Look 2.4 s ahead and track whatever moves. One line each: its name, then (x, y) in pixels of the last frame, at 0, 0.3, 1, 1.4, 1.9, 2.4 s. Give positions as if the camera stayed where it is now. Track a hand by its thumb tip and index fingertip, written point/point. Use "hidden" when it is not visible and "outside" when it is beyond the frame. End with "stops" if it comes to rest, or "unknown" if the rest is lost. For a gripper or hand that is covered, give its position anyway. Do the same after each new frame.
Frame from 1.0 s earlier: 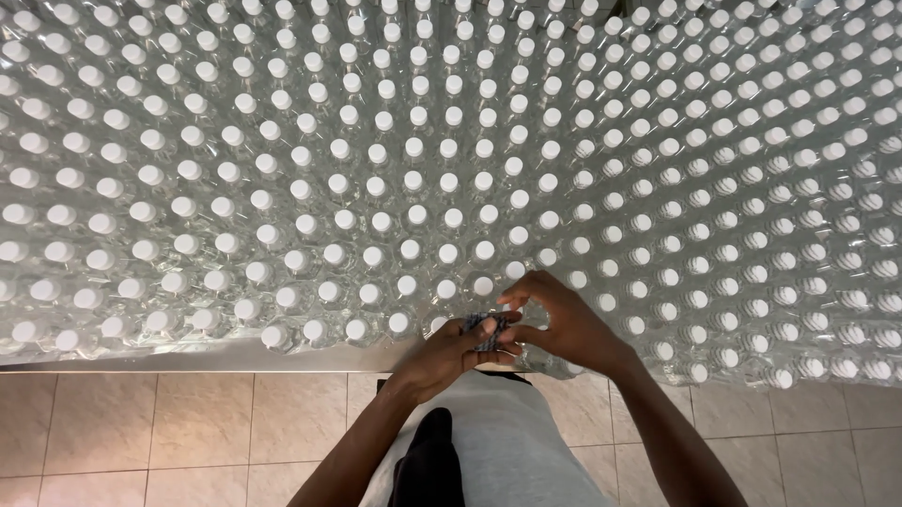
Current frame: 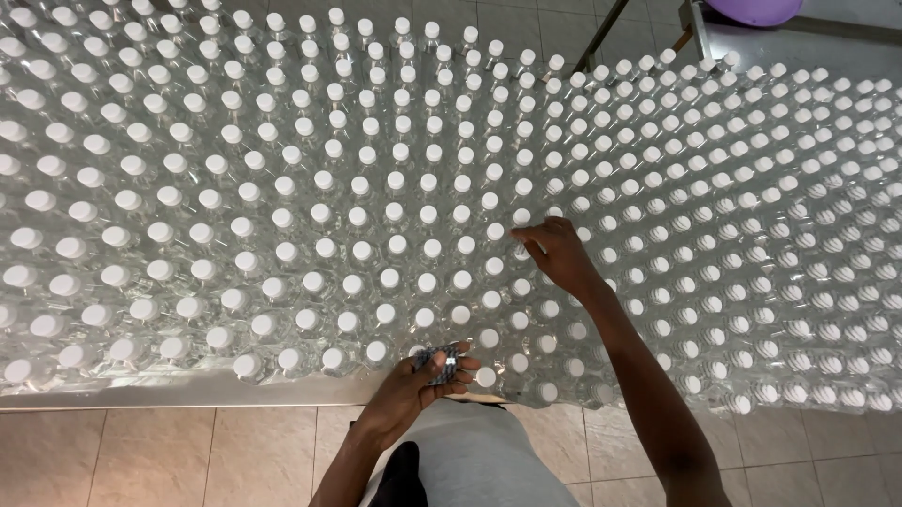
bunch of clear plastic cap seals: (445, 365) (446, 361) (452, 351) (454, 352) (469, 351) (452, 346)
clear plastic cap seal: hidden hidden hidden hidden (482, 338) (514, 219)
left hand: (442, 354)/(467, 349) (445, 348)/(468, 344) (452, 339)/(473, 337) (461, 341)/(482, 337) (484, 343)/(503, 352) (454, 333)/(478, 333)
right hand: (524, 241)/(512, 232) (531, 261)/(532, 260) (527, 261)/(516, 245) (541, 267)/(525, 238) (481, 345)/(479, 332) (522, 216)/(516, 210)

